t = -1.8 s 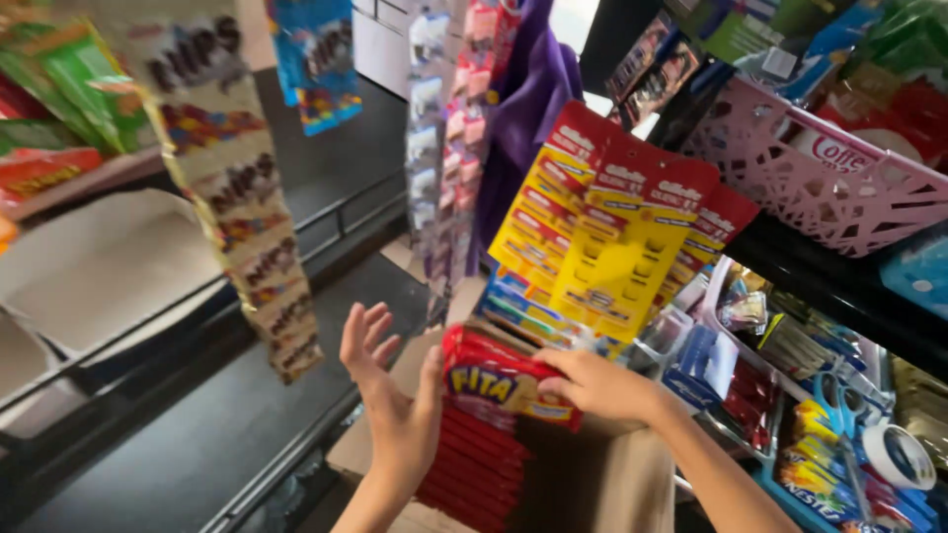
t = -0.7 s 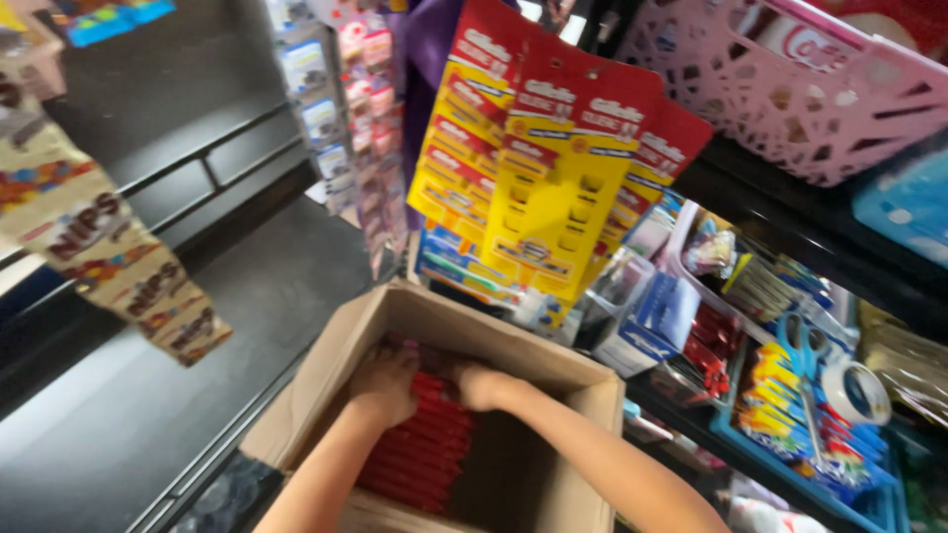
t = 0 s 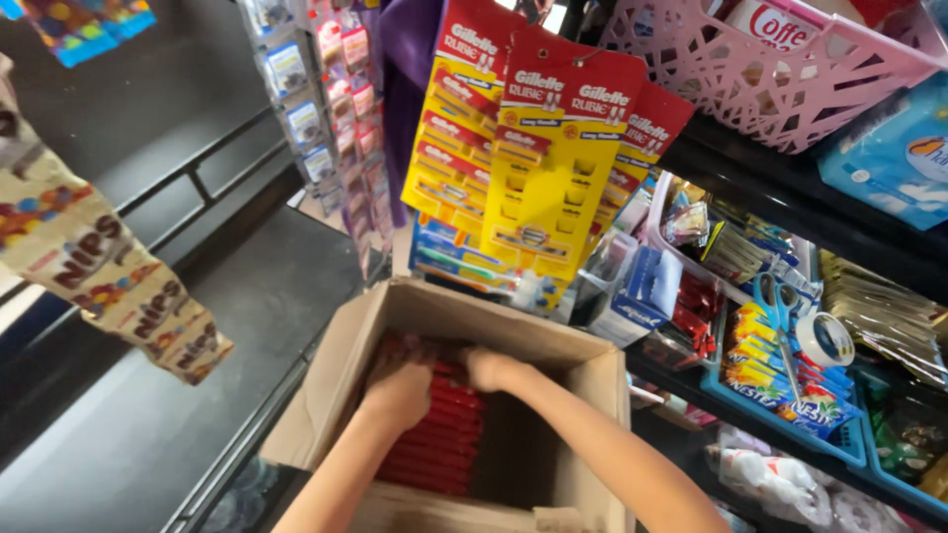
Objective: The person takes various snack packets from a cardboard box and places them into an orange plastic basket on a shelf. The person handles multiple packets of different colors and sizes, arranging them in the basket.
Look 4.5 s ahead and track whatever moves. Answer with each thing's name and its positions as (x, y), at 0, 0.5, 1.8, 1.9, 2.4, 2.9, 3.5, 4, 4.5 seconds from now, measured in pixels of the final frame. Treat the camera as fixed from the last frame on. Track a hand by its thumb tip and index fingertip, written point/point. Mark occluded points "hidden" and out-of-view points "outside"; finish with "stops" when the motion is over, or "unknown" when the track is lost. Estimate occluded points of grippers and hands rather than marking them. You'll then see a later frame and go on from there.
red Fita cracker packet: (437, 360) (417, 371) stops
bunch of red Fita cracker packets: hidden hidden outside outside outside outside hidden (221, 411) (485, 302)
left hand: (417, 382)/(426, 350) (361, 407)/(383, 383) outside unknown
right hand: (453, 383)/(443, 358) (392, 375)/(386, 356) outside outside outside outside unknown

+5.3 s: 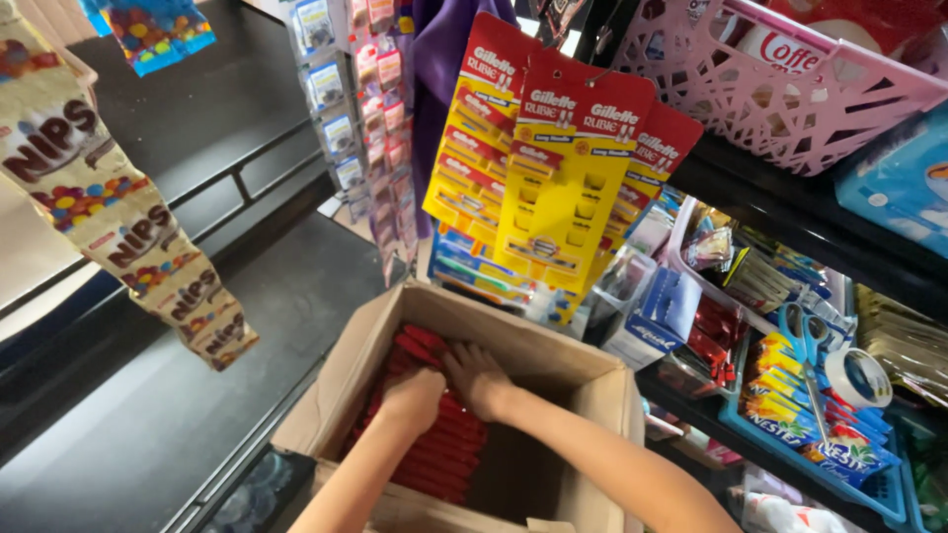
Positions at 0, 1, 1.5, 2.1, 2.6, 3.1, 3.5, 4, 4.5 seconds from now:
red Fita cracker packet: outside outside outside outside outside outside outside (450, 300) (430, 327)
left hand: (432, 397)/(432, 398) (417, 371)/(428, 342) (250, 383)/(264, 349) outside outside outside outside (424, 327)/(426, 325) (432, 372)/(426, 351)
right hand: (456, 389)/(444, 356) (473, 369)/(471, 359) (312, 383)/(306, 359) outside outside outside outside (460, 325)/(468, 301) (466, 343)/(456, 326)

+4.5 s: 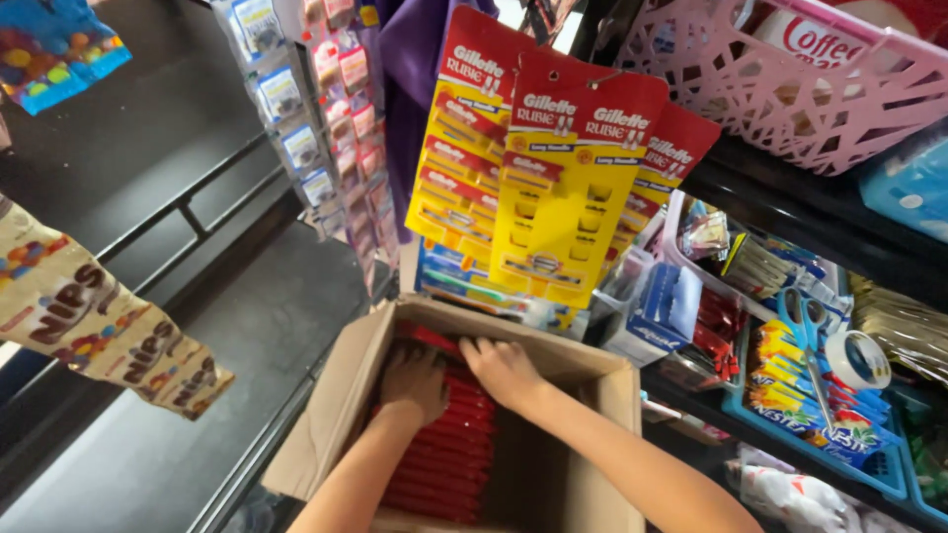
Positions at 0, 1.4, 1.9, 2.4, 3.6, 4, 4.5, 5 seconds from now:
red Fita cracker packet: (441, 343) (446, 375) (448, 364) (448, 364) (448, 364) (448, 364) hidden hidden
left hand: (446, 390)/(437, 367) (432, 386)/(434, 367) (450, 412)/(433, 356) (419, 452)/(458, 381) (393, 408)/(406, 350) (376, 396)/(372, 354) (373, 425)/(377, 407) outside
right hand: (481, 358)/(470, 341) (457, 382)/(445, 363) (482, 437)/(491, 375) (481, 497)/(469, 387) (520, 385)/(488, 405) (483, 384)/(441, 404) (458, 379)/(448, 374) outside

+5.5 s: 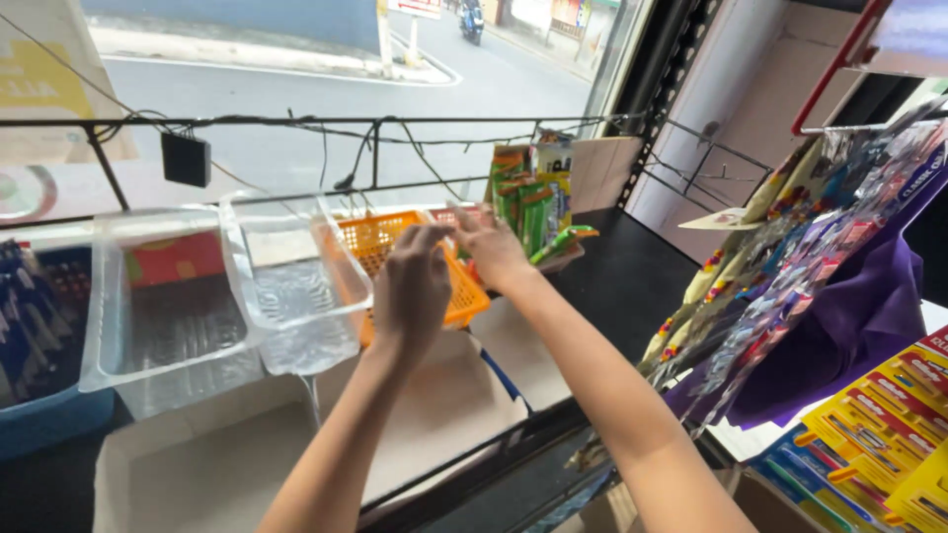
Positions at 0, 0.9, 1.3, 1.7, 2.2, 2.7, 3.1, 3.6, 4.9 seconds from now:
green and orange snack packet: (461, 237) (403, 234) (420, 236) (476, 273) (708, 416) outside (730, 514) (741, 516) hidden
green and orange snack packet: (563, 241) (530, 243) (528, 202) (507, 248) (664, 366) (770, 524) (716, 503) (727, 502) hidden
left hand: (435, 247)/(444, 229) (421, 237)/(427, 248) (434, 247)/(433, 243) (508, 298)/(500, 266) (719, 421)/(703, 401) (781, 479)/(753, 441) (694, 506)/(699, 516) (679, 491)/(682, 492) (711, 311)/(700, 302)
right hand: (470, 244)/(454, 220) (552, 248)/(540, 218) (547, 157)/(551, 140) (506, 228)/(510, 206) (720, 482)/(711, 385) outside outside/(769, 529) outside (730, 410)/(720, 389)

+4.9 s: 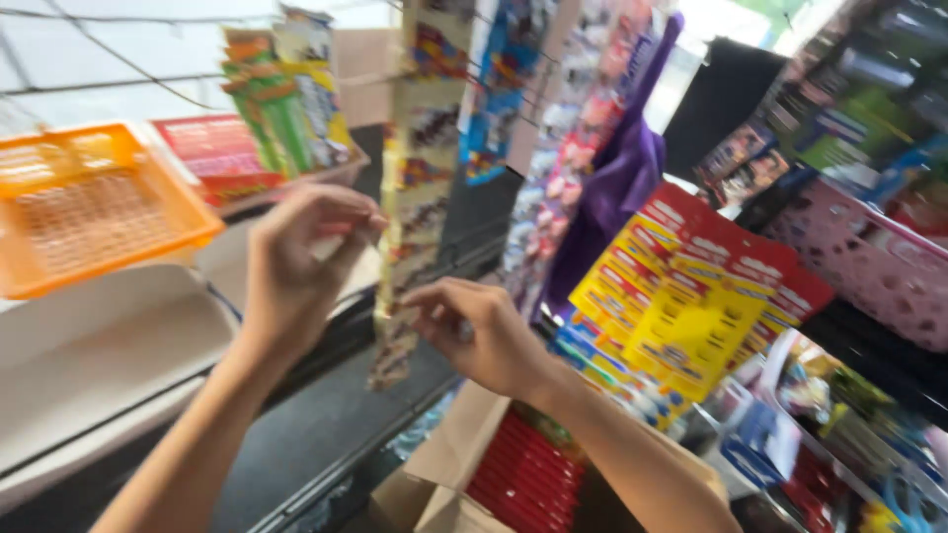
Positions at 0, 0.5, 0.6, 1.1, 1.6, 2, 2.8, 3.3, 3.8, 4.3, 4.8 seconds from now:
bunch of green and orange snack packets: (277, 126) (277, 126) (277, 126) (244, 118) (195, 206) (510, 344) (538, 424) (532, 416) (542, 420) (547, 425) (553, 432)
left hand: (374, 222)/(366, 213) (164, 178)/(153, 140) (181, 187)/(174, 147) (196, 178)/(171, 145) (207, 203)/(219, 166) (506, 343)/(498, 285) (525, 411)/(537, 410) (519, 409)/(528, 412) (531, 405)/(540, 413) (559, 392)/(572, 394) (179, 110)/(215, 122)
right hand: (422, 323)/(407, 304) (277, 123)/(255, 46) (291, 118)/(258, 32) (270, 93)/(254, 57) (235, 279)/(256, 194) (526, 403)/(535, 366) (576, 451)/(568, 421) (566, 444)/(557, 402) (571, 462)/(558, 416) (584, 431)/(586, 389) (387, 355)/(374, 344)

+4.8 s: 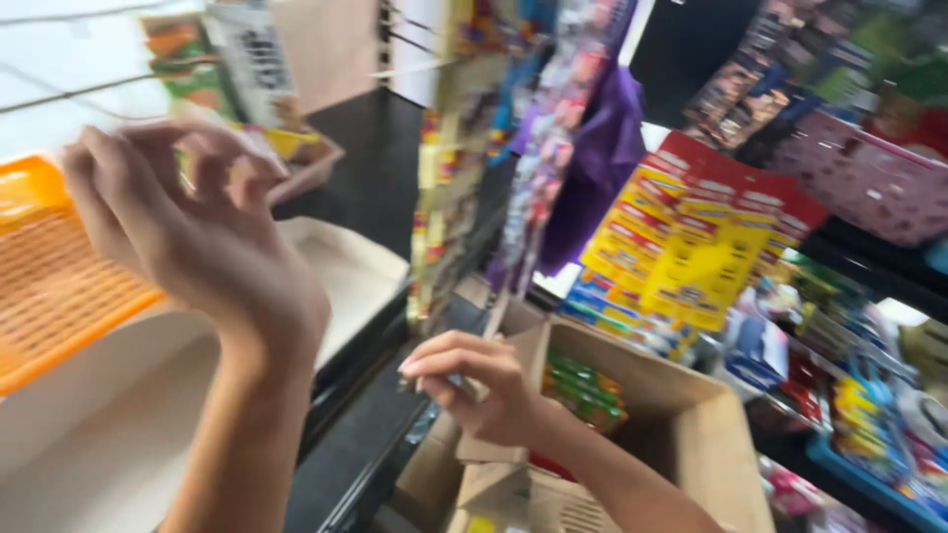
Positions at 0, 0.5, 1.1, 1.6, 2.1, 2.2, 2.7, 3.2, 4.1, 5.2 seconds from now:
pair of green and orange snack packets: (190, 71) (190, 71) (188, 129) (140, 152) (574, 398) (599, 395) (647, 398) (630, 395) (575, 405) (578, 417)
left hand: (120, 147)/(170, 153) (119, 120)/(92, 89) (206, 125)/(185, 106) (145, 83)/(171, 68) (610, 346)/(649, 331) (617, 339)/(644, 313) (631, 361)/(637, 344) (629, 383)/(629, 361) (547, 388)/(555, 381) (548, 389)/(560, 365)
right hand: (427, 378)/(415, 372) (282, 292)/(277, 268) (286, 301)/(273, 291) (334, 282)/(323, 281) (604, 385)/(576, 363) (649, 390)/(629, 380) (679, 422)/(682, 393) (646, 420)/(655, 386) (613, 425)/(600, 402) (602, 444)/(608, 377)

